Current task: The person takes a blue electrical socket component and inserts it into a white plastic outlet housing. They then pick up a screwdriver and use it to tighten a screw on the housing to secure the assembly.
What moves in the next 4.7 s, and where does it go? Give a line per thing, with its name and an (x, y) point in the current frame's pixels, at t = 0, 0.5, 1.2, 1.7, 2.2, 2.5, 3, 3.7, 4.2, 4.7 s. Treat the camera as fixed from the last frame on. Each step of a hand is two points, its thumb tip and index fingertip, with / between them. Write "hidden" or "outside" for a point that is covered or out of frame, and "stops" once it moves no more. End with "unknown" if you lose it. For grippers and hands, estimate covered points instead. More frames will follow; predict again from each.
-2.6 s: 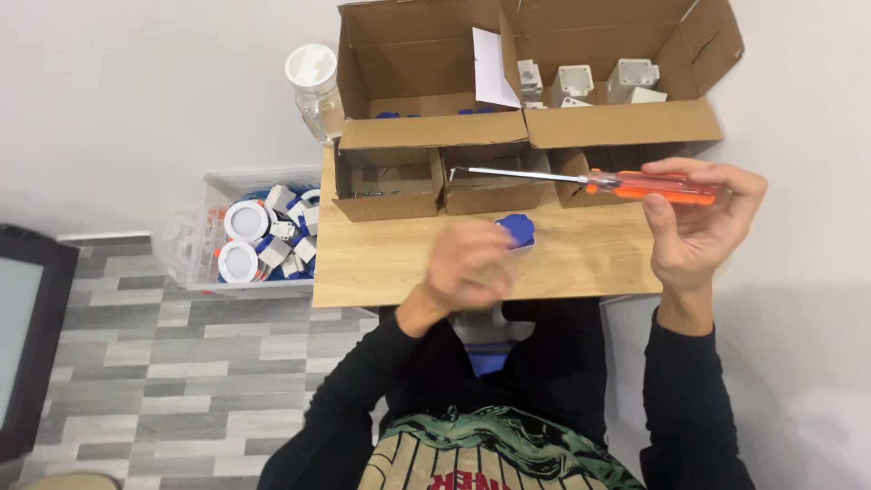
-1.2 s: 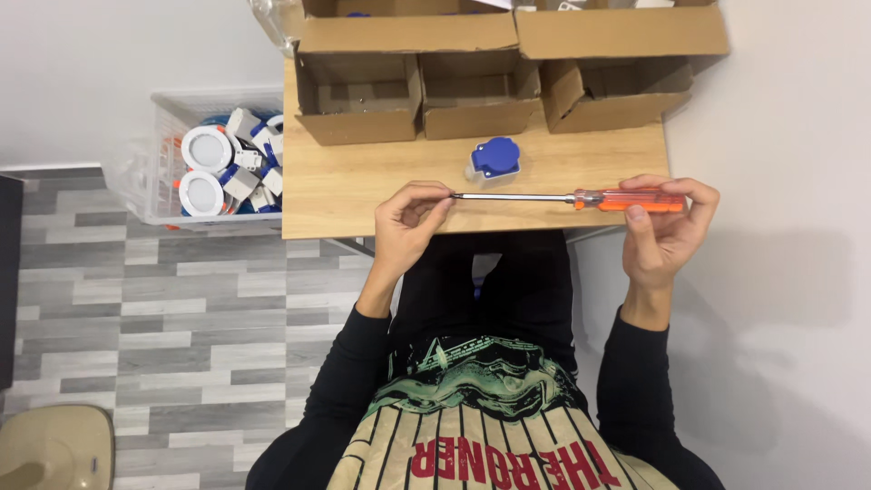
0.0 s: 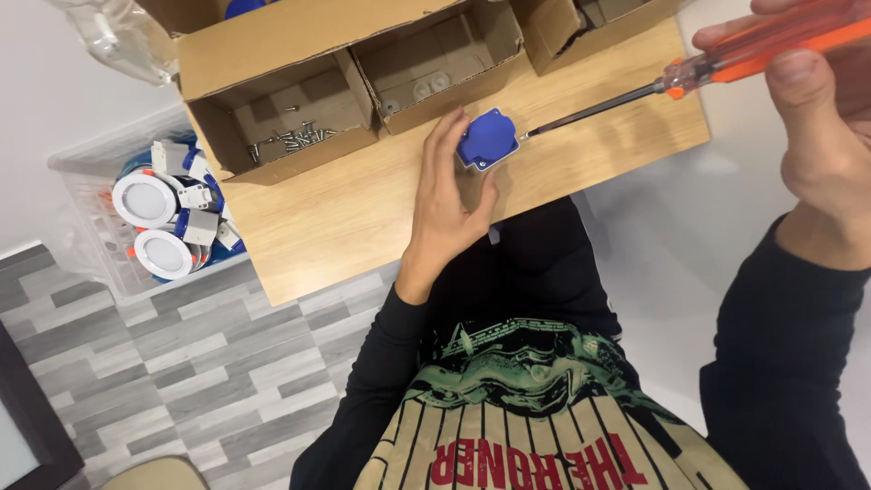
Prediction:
orange-handled screwdriver: (680, 79) (623, 60) (576, 44) (600, 78) (597, 63) (611, 74) (591, 64) (588, 66) (612, 61) (580, 67)
white outlet housing with blue socket lid: (487, 142) (486, 153) (496, 161) stops
left hand: (491, 176)/(468, 121) (506, 178)/(471, 117) (515, 184)/(491, 126) stops
right hand: (785, 45)/(748, 19) (689, 12)/outside (514, 38)/(604, 10) (606, 88)/(591, 22) (540, 101)/outside (639, 67)/outside (527, 89)/outside (533, 101)/outside (623, 63)/outside (521, 73)/outside

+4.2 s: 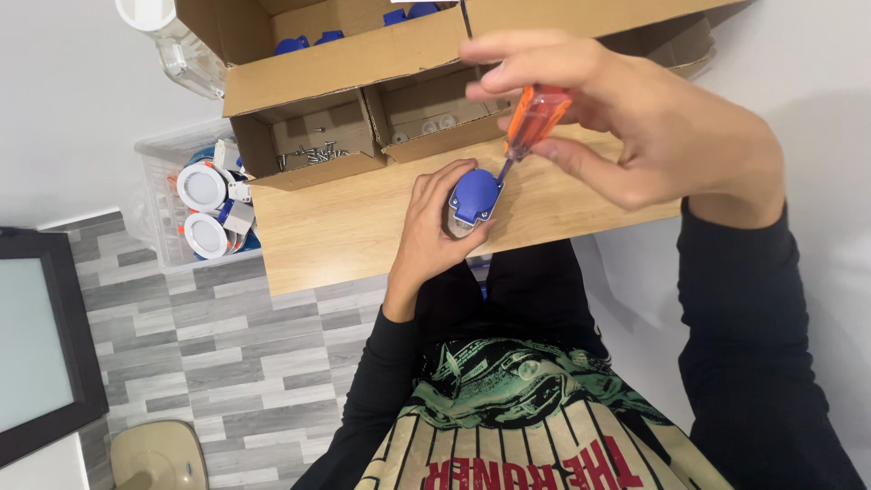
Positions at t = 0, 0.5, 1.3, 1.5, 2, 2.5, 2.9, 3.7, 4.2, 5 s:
orange-handled screwdriver: (520, 139) (517, 137) (513, 145) (513, 167) (520, 139) (516, 114) (514, 113) (513, 130) (504, 137) (344, 95)
left hand: (494, 221)/(475, 167) (493, 224)/(474, 169) (490, 228)/(472, 173) (492, 230)/(473, 174) (493, 227)/(472, 171) (494, 217)/(471, 163) (496, 215)/(471, 158) (495, 222)/(472, 167) (495, 222)/(466, 167) (484, 211)/(452, 161)
right hand: (540, 141)/(491, 83) (474, 134)/(489, 70) (477, 151)/(479, 67) (491, 162)/(475, 88) (515, 132)/(505, 62) (573, 120)/(507, 84) (505, 161)/(531, 108) (516, 161)/(522, 73) (513, 170)/(538, 100) (396, 119)/(396, 90)

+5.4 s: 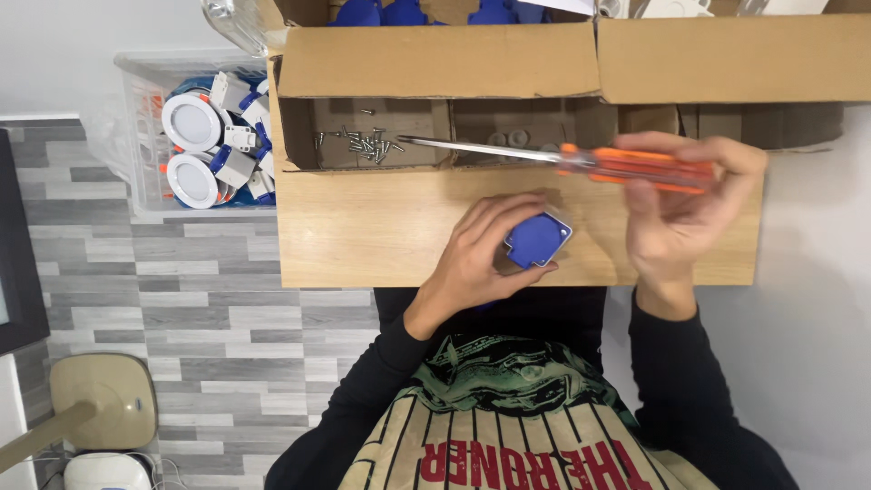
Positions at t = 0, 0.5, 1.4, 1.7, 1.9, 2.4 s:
orange-handled screwdriver: (569, 159) (676, 244) (598, 236) (578, 233) (581, 227) (578, 224)
white outlet housing with blue socket lid: (536, 241) (488, 262) (523, 310) (507, 328) (463, 324) (310, 322)
left hand: (558, 270)/(540, 207) (451, 256)/(506, 240) (531, 347)/(523, 260) (512, 351)/(523, 283) (473, 322)/(476, 286) (331, 306)/(310, 293)
right hand: (629, 177)/(684, 156) (743, 263)/(751, 250) (646, 253)/(673, 239) (618, 256)/(635, 247) (645, 261)/(673, 253) (795, 347)/(786, 415)

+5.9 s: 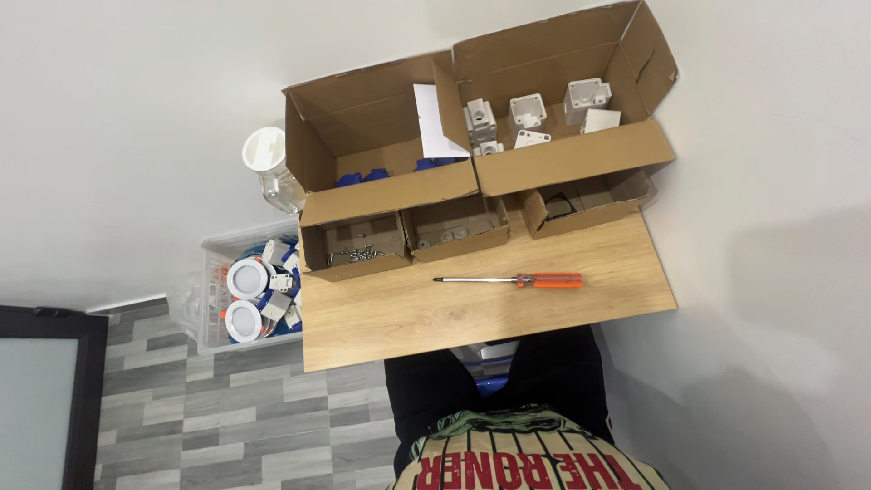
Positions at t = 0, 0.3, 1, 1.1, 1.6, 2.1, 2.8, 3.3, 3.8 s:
white outlet housing with blue socket lid: hidden outside (279, 324) (283, 320) hidden hidden hidden hidden hidden

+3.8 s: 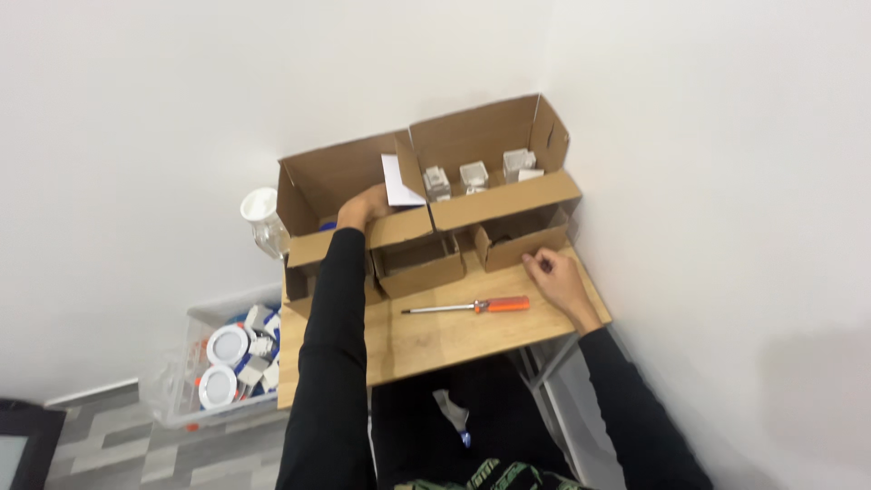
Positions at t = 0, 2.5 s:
left hand: (406, 215)/(403, 194) (459, 345)/(445, 321)
right hand: (525, 259)/(534, 272) (509, 224)/(523, 233)

